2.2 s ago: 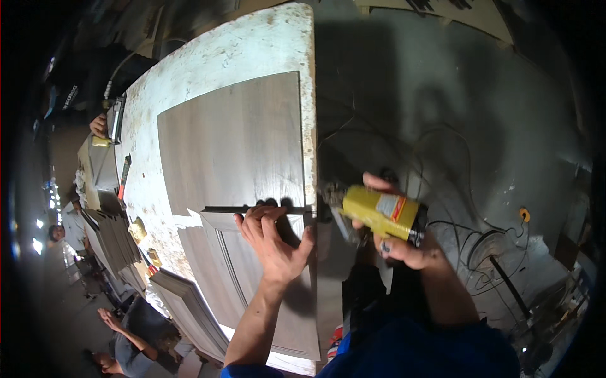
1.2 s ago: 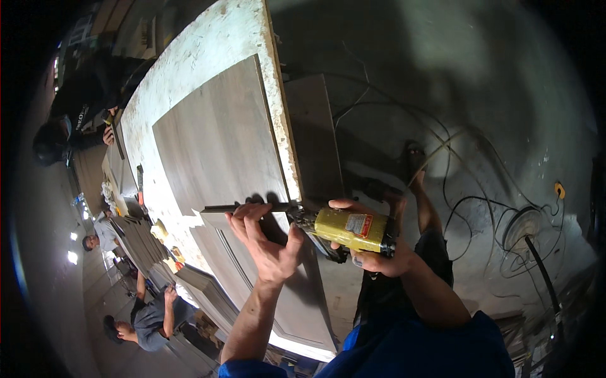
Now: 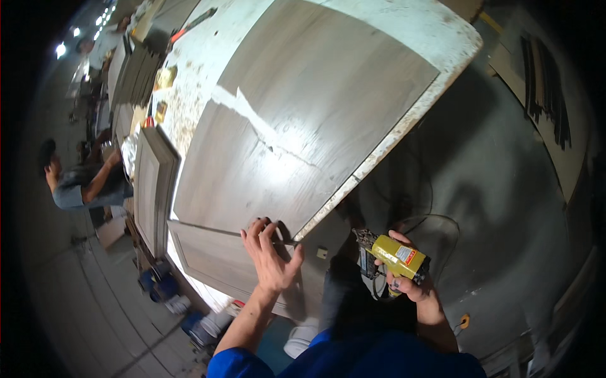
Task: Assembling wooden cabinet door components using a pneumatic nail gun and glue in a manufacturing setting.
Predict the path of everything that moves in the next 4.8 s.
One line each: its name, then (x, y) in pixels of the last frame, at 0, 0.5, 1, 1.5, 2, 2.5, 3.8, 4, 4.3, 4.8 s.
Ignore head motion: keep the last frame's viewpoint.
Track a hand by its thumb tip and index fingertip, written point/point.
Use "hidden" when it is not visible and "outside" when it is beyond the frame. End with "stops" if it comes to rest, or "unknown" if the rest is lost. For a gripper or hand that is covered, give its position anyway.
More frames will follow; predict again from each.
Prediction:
yellow pneumatic nail gun: (395, 257) (373, 267) (345, 269) (346, 267) (396, 269) (364, 82) (295, 19) stops
grey-brown wooden cabinet door: (230, 265) (236, 263) (235, 262) (234, 262) (228, 270) (243, 250) (190, 187) (216, 172) (244, 184) (241, 187)
left hand: (298, 247)/(271, 224) (304, 262)/(284, 245) (303, 262)/(283, 244) (304, 261)/(284, 244) (307, 259)/(282, 234) (298, 287)/(306, 286) (166, 280)/(183, 261) (193, 274)/(212, 259) (254, 275)/(232, 266) (251, 275)/(230, 266)
right hand: (394, 284)/(392, 231) (374, 287)/(364, 247) (349, 293)/(333, 251) (351, 289)/(335, 249) (392, 296)/(392, 241) (377, 106)/(341, 51) (267, 28)/(269, 34) (306, 59)/(307, 59) (355, 131)/(334, 105) (354, 128)/(327, 104)

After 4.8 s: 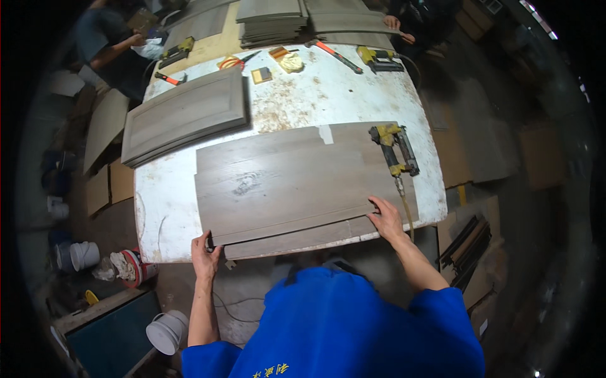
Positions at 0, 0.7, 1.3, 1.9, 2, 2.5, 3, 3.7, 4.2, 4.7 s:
grey-brown wooden cabinet door: (284, 191) (290, 194) (293, 202) (292, 211) (296, 222) (319, 227) (292, 218) (297, 200) (308, 187) (300, 194)
left hand: (219, 249)/(208, 231) (207, 185)/(205, 188) (213, 195)/(209, 192) (277, 239)/(270, 237) (280, 248)/(268, 246) (290, 242)/(283, 238) (262, 285)/(236, 283) (226, 257)/(214, 245) (235, 235)/(225, 214) (230, 242)/(219, 223)
right hand: (369, 216)/(371, 198) (366, 166)/(371, 159) (378, 190)/(383, 175) (355, 202)/(363, 190) (362, 213)/(372, 202) (378, 240)/(385, 235) (304, 280)/(303, 282) (371, 194)/(379, 180) (385, 219)/(386, 200) (379, 212)/(379, 198)

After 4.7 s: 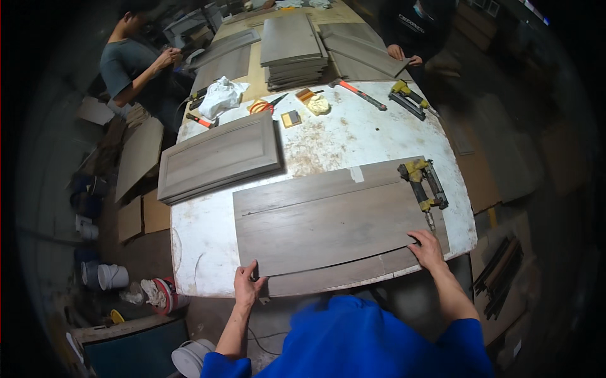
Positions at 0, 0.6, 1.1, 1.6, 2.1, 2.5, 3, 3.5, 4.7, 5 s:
yellow pneumatic nail gun: (421, 181) (421, 181) (421, 181) (421, 181) (418, 178) (446, 217) (432, 240) (431, 246) (323, 277) (275, 280)
left hand: (265, 280)/(255, 261) (265, 279)/(259, 262) (262, 281)/(256, 262) (361, 260)/(373, 243) (384, 255)/(393, 240) (388, 255)/(395, 240) (389, 254)/(396, 239) (389, 254)/(396, 239) (269, 278)/(259, 260) (263, 278)/(257, 263)
right hand: (411, 247)/(410, 233) (413, 247)/(413, 232) (411, 247)/(410, 227) (410, 248)/(413, 229) (408, 189)/(417, 166) (445, 224)/(442, 200) (427, 248)/(425, 229) (425, 254)/(425, 235) (318, 294)/(317, 264) (275, 296)/(268, 268)

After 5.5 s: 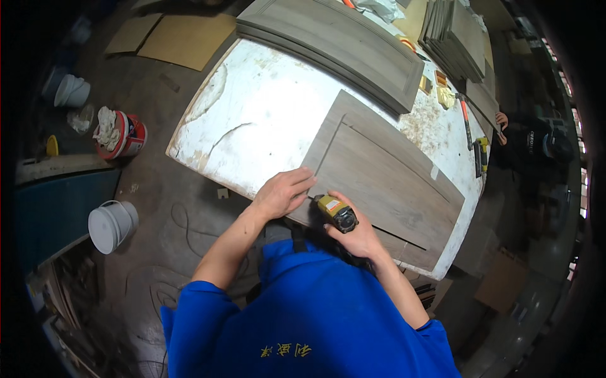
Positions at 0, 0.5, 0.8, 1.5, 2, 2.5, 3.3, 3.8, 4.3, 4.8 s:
yellow pneumatic nail gun: (336, 213) (336, 200) (336, 198) (362, 217) (380, 204) (366, 137) (376, 131) (378, 128) (373, 210) (370, 204)
left hand: (302, 196)/(314, 181) (305, 198)/(307, 193) (306, 198)/(308, 193) (333, 150)/(326, 136) (312, 103)/(310, 109) (335, 151)/(332, 140) (336, 149)/(331, 141) (338, 146)/(333, 140) (309, 208)/(321, 184) (311, 201)/(323, 179)
right hand: (328, 229)/(332, 194) (328, 216)/(331, 180) (327, 214)/(332, 178) (353, 228)/(364, 199) (368, 219)/(372, 185) (358, 145)/(360, 125) (369, 135)/(369, 119) (370, 130)/(374, 114) (361, 221)/(377, 195) (357, 215)/(376, 188)

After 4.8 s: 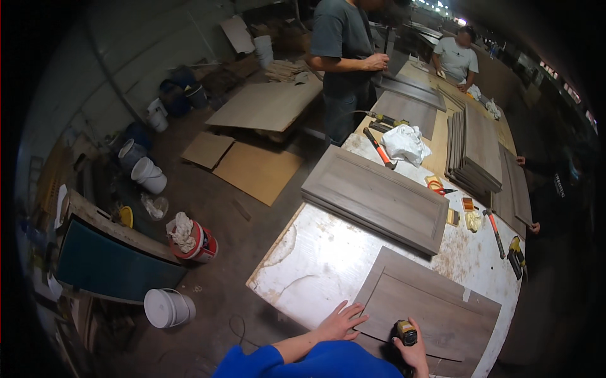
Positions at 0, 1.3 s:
yellow pneumatic nail gun: (405, 333) (424, 352)
left hand: (358, 333)/(368, 316) (385, 345)/(400, 327)
right hand: (393, 342)/(411, 320) (412, 360)/(429, 338)

